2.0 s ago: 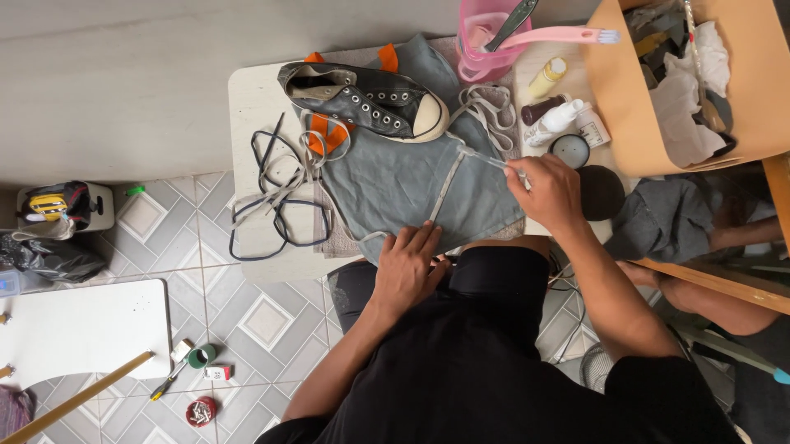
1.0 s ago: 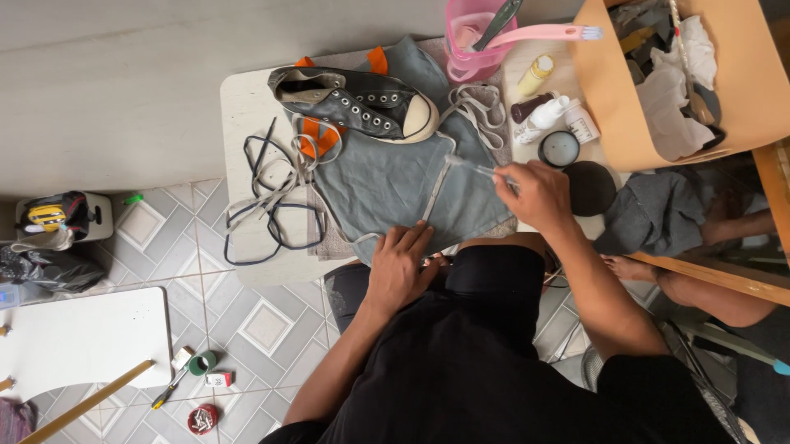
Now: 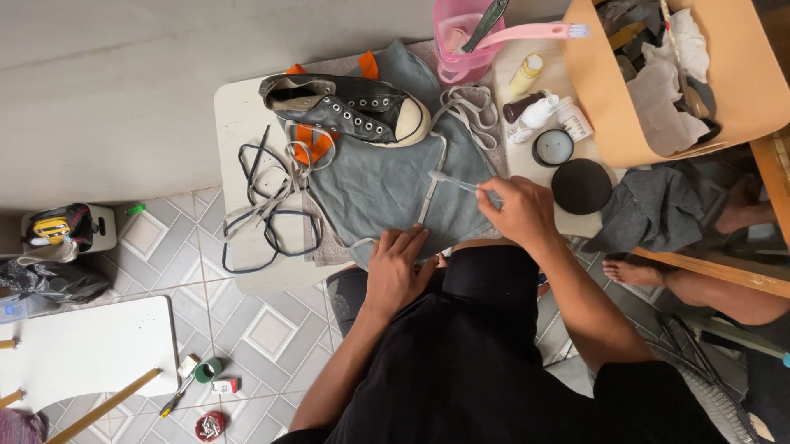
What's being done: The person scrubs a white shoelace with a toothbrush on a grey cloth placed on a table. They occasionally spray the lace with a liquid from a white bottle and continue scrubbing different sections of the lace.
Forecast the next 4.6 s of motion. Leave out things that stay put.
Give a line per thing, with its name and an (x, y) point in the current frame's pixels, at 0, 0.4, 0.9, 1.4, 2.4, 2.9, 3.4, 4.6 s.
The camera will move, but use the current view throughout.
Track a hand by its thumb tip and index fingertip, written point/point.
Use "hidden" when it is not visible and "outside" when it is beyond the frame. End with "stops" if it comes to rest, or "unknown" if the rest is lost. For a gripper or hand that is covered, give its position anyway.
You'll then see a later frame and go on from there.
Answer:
clear toothbrush: (467, 185) (491, 40) (463, 49) (481, 72) (477, 167) (473, 175) (465, 199) (486, 160)
left hand: (439, 256)/(428, 230) (434, 263)/(428, 232) (427, 268)/(423, 233) (426, 279)/(426, 239) (432, 283)/(432, 241) stops
right hand: (483, 186)/(486, 183) (505, 43)/(517, 39) (479, 30)/(488, 30) (497, 80)/(506, 83) (486, 177)/(488, 172) (487, 180)/(488, 175) (484, 200)/(484, 194) (498, 179)/(495, 170)

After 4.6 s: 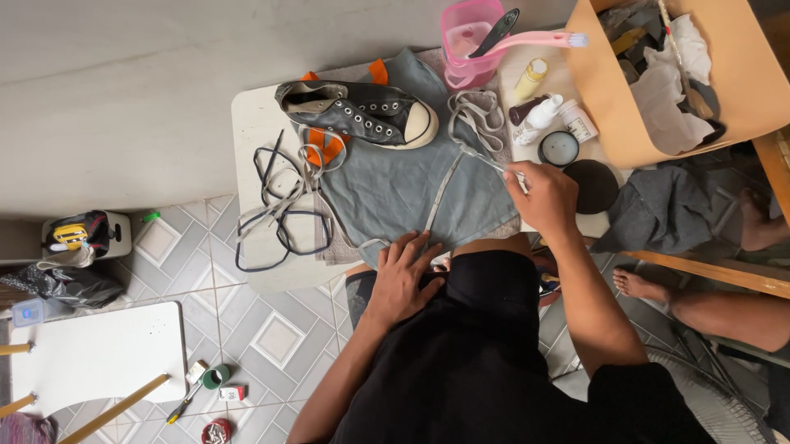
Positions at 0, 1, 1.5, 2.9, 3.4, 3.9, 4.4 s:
clear toothbrush: (492, 163) (485, 171) (492, 165) (492, 173) (477, 142) (487, 163) (489, 174)
white shoelace: (441, 190) (441, 188) (439, 185) (441, 171) (440, 169) (436, 173) (437, 158)
left hand: (444, 281)/(442, 246) (447, 274)/(439, 234) (449, 269)/(437, 231) (464, 250)/(428, 199) (468, 233)/(434, 183) (455, 208)/(427, 182) (436, 179)/(425, 181)
right hand: (504, 181)/(502, 173) (494, 178)/(499, 180) (501, 174)/(505, 174) (508, 179)/(505, 171) (490, 151)/(493, 146) (499, 175)/(498, 170) (504, 184)/(503, 177)

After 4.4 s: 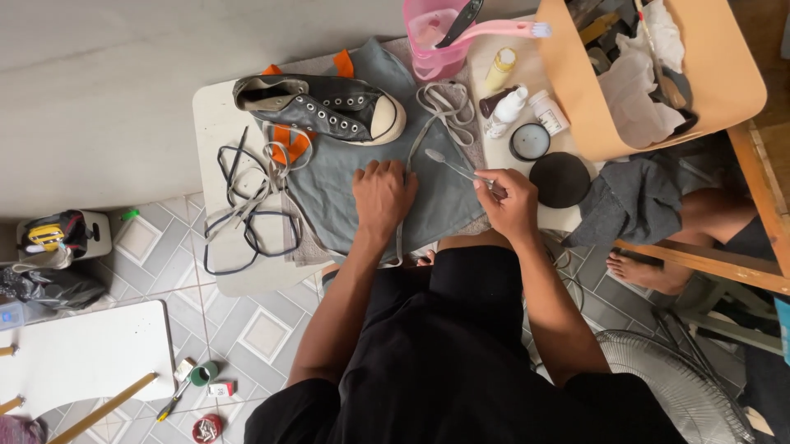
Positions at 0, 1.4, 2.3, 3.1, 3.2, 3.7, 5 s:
clear toothbrush: (462, 171) (455, 165) (466, 159) (463, 165) (455, 169) (436, 139) (445, 167)
left hand: (412, 176)/(400, 178) (403, 179)/(409, 153) (392, 149)/(405, 138) (403, 156)/(395, 152) (403, 187)/(394, 181) (404, 193)/(398, 189) (404, 196)/(392, 179)
right hand: (477, 181)/(476, 174) (471, 176)/(469, 168) (479, 169)/(483, 170) (475, 177)/(478, 172) (470, 178)/(471, 174) (446, 149)/(450, 144) (457, 172)/(463, 171)

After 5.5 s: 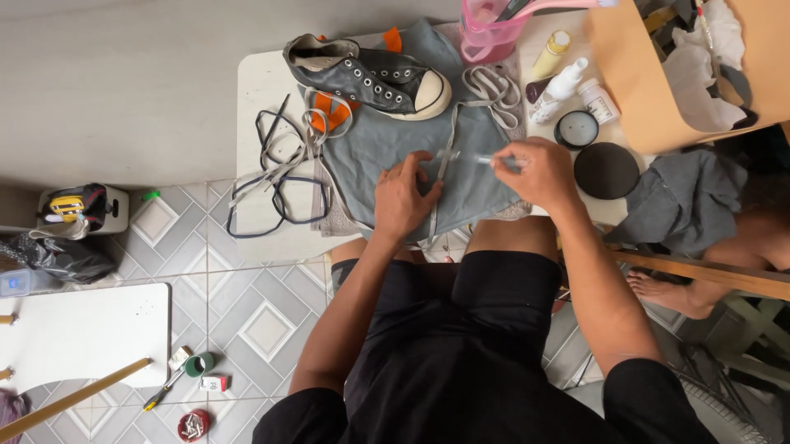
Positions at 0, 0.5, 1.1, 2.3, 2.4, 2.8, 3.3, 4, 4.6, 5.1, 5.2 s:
left hand: (439, 188)/(428, 158) (438, 187)/(427, 157) (441, 188)/(436, 170) (444, 184)/(442, 179) stops

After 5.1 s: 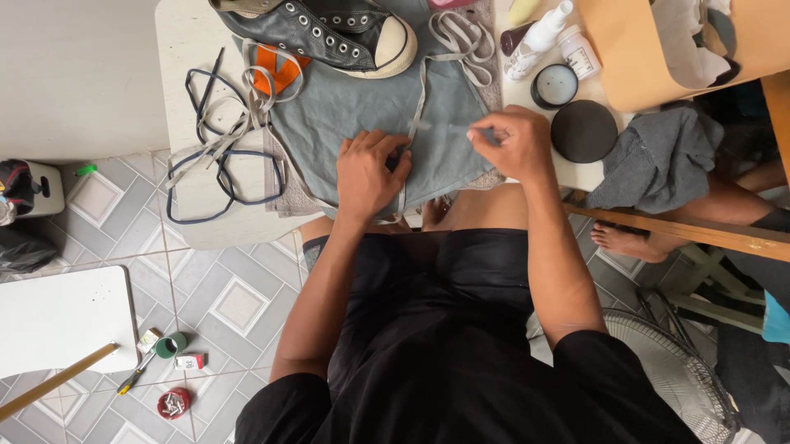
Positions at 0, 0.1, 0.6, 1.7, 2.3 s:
clear toothbrush: (454, 130) (463, 114) (461, 124) outside (463, 32)
left hand: (408, 154)/(407, 145) (408, 153)/(408, 144) (407, 155)/(404, 138) (398, 150)/(396, 128) (404, 154)/(399, 141)
right hand: (473, 126)/(478, 125) (476, 126)/(480, 123) (475, 129)/(479, 128) outside (474, 46)/(474, 38)

